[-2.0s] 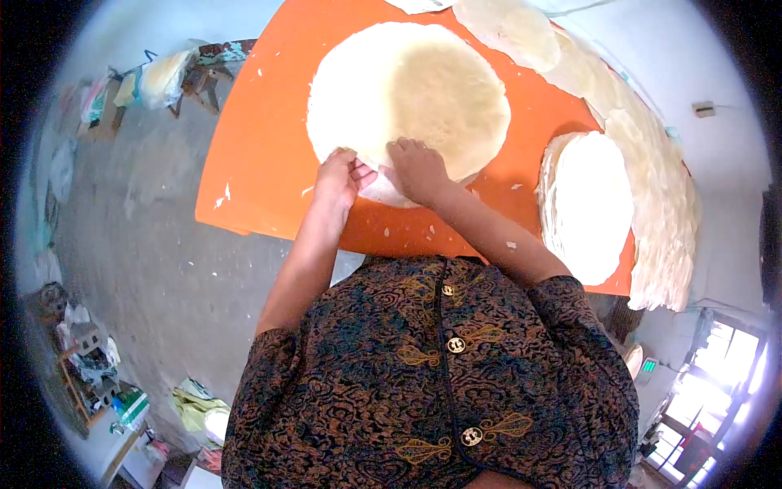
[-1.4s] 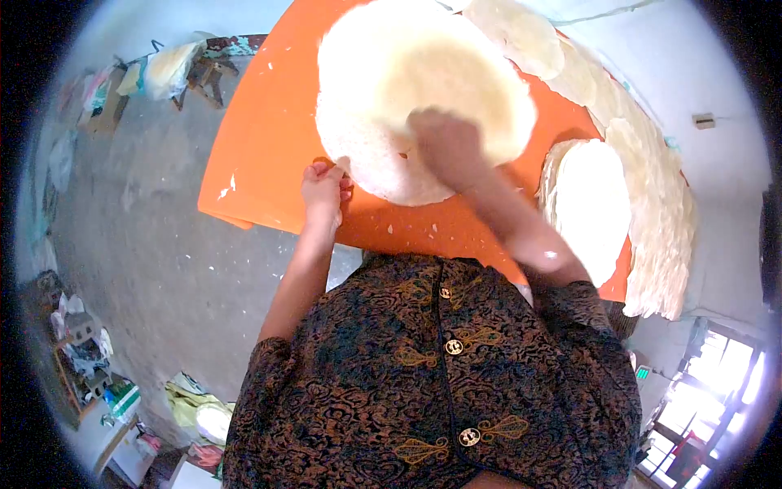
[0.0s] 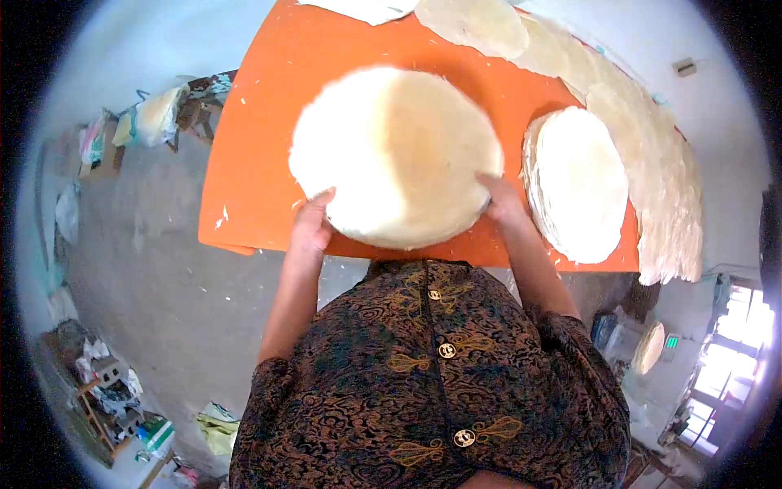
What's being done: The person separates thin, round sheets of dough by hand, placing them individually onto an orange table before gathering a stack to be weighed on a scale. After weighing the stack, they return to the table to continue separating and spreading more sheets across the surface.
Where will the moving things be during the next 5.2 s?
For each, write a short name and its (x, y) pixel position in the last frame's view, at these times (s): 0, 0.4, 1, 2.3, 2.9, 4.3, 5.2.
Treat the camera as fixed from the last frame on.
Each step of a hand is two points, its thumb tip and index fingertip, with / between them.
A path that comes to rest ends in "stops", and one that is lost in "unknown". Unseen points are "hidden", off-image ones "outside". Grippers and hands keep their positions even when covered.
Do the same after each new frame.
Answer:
stack of round dough sheets: (396, 156) (403, 160) (573, 160) (607, 201) (598, 194) (590, 191) (580, 188)
left hand: (332, 188)/(335, 182) (335, 184)/(344, 181) (517, 150)/(500, 133) (586, 182)/(586, 153) (557, 164)/(548, 141) (553, 179)/(542, 177) (523, 156)/(515, 155)
right hand: (476, 169)/(470, 166) (479, 179)/(476, 171) (638, 174)/(634, 164) (601, 236)/(617, 225) (615, 239)/(626, 234) (614, 251)/(605, 244) (627, 240)/(610, 220)

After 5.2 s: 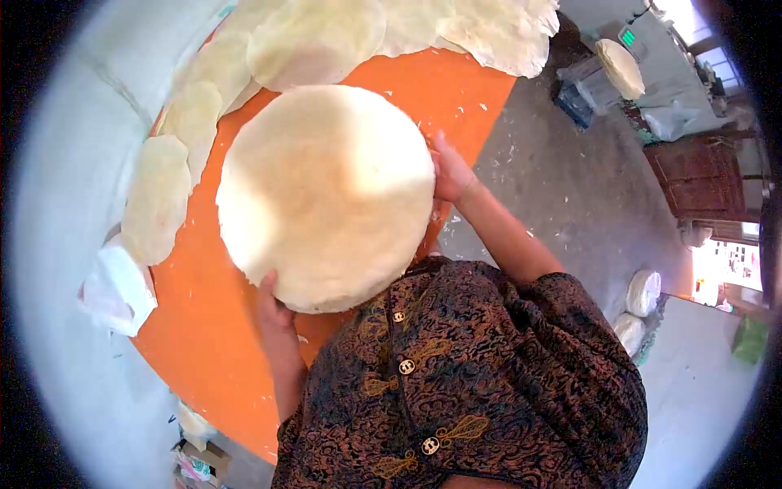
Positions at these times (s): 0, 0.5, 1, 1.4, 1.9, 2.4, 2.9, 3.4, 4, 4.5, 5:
stack of round dough sheets: (326, 196) (322, 195) (397, 149) (583, 106) (633, 96) (649, 82) (645, 66) (633, 63) stops
left hand: (267, 273)/(273, 259) (254, 259)/(264, 250) (305, 221)/(321, 209) (538, 103)/(516, 106) (611, 61)/(602, 64) (636, 51)/(631, 54) (632, 43)/(628, 48) (618, 47)/(613, 51) (621, 52)/(618, 57) (620, 54)/(616, 59) (634, 61)/(632, 51)
right hand: (437, 130)/(399, 140) (396, 145)/(386, 151) (474, 112)/(462, 113) (633, 121)/(622, 116) (663, 128)/(654, 125) (672, 111)/(665, 110) (664, 82)/(660, 81) (654, 76)/(650, 76) (647, 79)/(643, 84) (646, 81)/(642, 87) (649, 83)/(655, 84)

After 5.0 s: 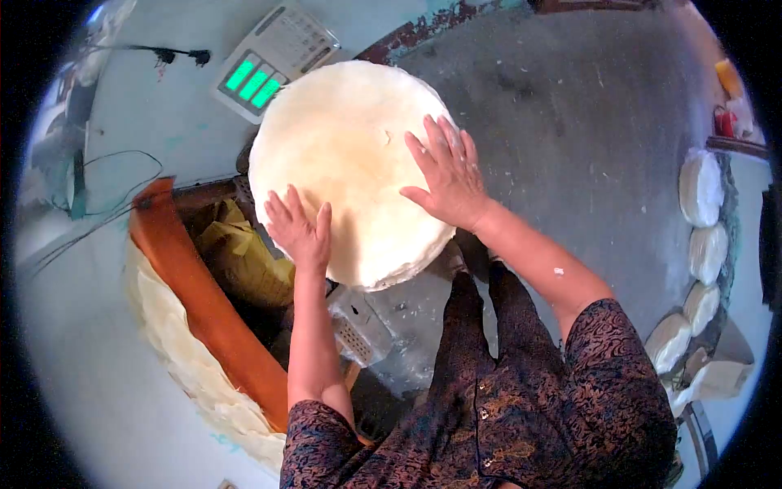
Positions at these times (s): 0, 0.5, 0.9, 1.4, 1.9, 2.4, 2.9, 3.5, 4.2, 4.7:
right hand: (410, 188)/(415, 135) (315, 155)/(297, 119) (311, 130)/(298, 101) (425, 221)/(422, 176) (417, 290)/(383, 265) (559, 302)/(551, 283) (562, 338)/(569, 324) (513, 414)/(515, 400) (503, 352)/(506, 342) (459, 399)/(457, 394)

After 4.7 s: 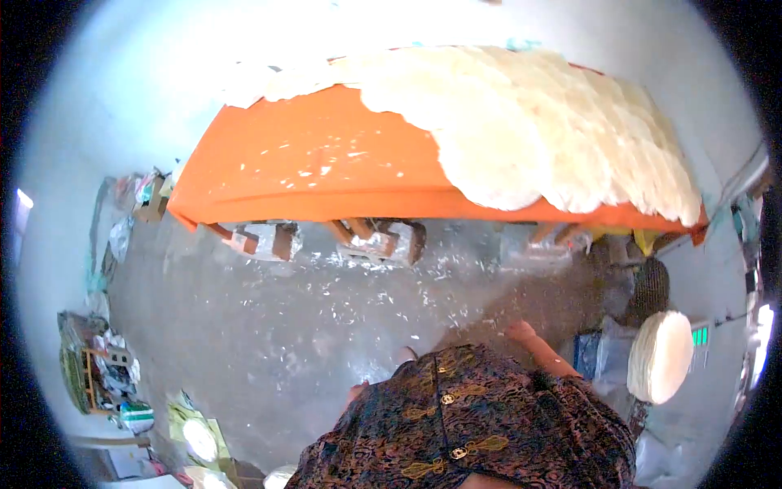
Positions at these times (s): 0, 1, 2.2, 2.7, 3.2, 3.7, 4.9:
thin round dough sheet: hidden hidden (289, 80) (289, 80) (289, 80) (256, 92) (218, 164)
thin round dough sheet: hidden hidden (335, 72) (335, 72) (335, 72) (335, 72) (305, 70)
small dough scrap: hidden (314, 163) (171, 120) hidden hidden hidden hidden
left hand: (369, 382)/(365, 388) (278, 284)/(281, 291) (222, 170)/(218, 165) (226, 171)/(221, 165) (226, 166)/(221, 162) (226, 166)/(221, 162) (231, 173)/(227, 171)
right hand: (506, 335)/(507, 333) (302, 191)/(300, 182) (174, 121)/(176, 120) (205, 104)/(203, 105) (287, 99)/(288, 92) (250, 80)/(251, 81) (296, 75)/(299, 76)

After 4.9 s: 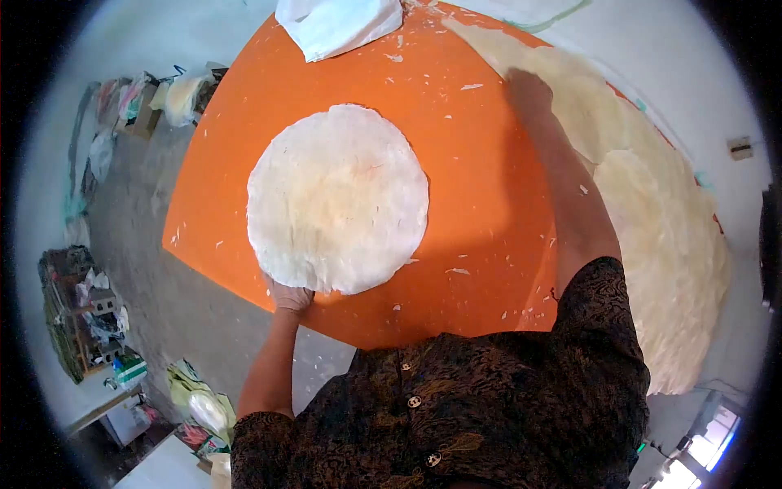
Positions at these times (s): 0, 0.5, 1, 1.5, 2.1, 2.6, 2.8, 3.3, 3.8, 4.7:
thin round dough sheet: (507, 55) (397, 98) (407, 100) stops
thin round dough sheet: (635, 214) (635, 214) (635, 214) (588, 214) (381, 215) (410, 254) stops
thin round dough sheet: hidden (579, 106) (579, 106) (579, 106) (579, 106) (579, 106) (579, 106) (527, 99) (302, 135) (283, 201)
thin round dough sheet: hidden hidden hidden hidden hidden hidden hidden hidden (610, 153) (606, 132)
right hand: (512, 82)/(513, 82) (481, 145)/(472, 136) (595, 242)/(606, 237) (598, 171)/(603, 181) (467, 232)/(460, 230) (569, 155)/(577, 146) (566, 139)/(568, 129) (516, 65)/(522, 67) (403, 122)/(401, 118) (581, 149)/(581, 149)

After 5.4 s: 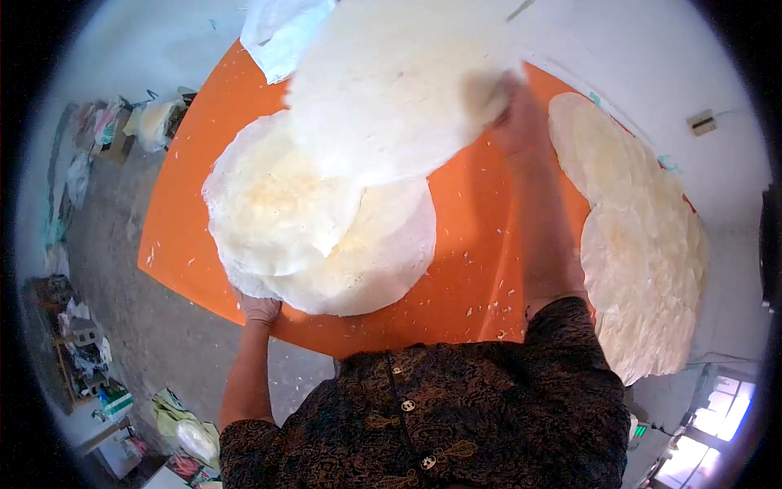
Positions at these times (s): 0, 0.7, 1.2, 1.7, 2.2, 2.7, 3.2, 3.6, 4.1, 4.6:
thin round dough sheet: (401, 79) (329, 177) (329, 177) (329, 177) (329, 177) (329, 177) hidden hidden hidden hidden
thin round dough sheet: (584, 144) (584, 144) (581, 136) (546, 147) (422, 126) (367, 223) (382, 225) stops
thin round dough sheet: hidden hidden hidden hidden hidden (610, 262) (610, 262) (610, 262) (618, 262) (562, 320)
left hand: (281, 277)/(259, 255) (281, 278)/(257, 255) (270, 296)/(244, 274) (277, 281)/(258, 260) (280, 275)/(262, 251) (278, 278)/(261, 255) (284, 322)/(267, 304) (387, 353)/(374, 339) (450, 355)/(444, 343) (502, 304)/(501, 302)
right hand: (503, 76)/(487, 75) (568, 187)/(577, 181) (563, 162)/(565, 163) (545, 115)/(547, 120) (574, 130)/(559, 120) (445, 260)/(443, 255) (539, 292)/(548, 285) (596, 300)/(604, 286) (585, 292)/(593, 281) (509, 356)/(510, 350)

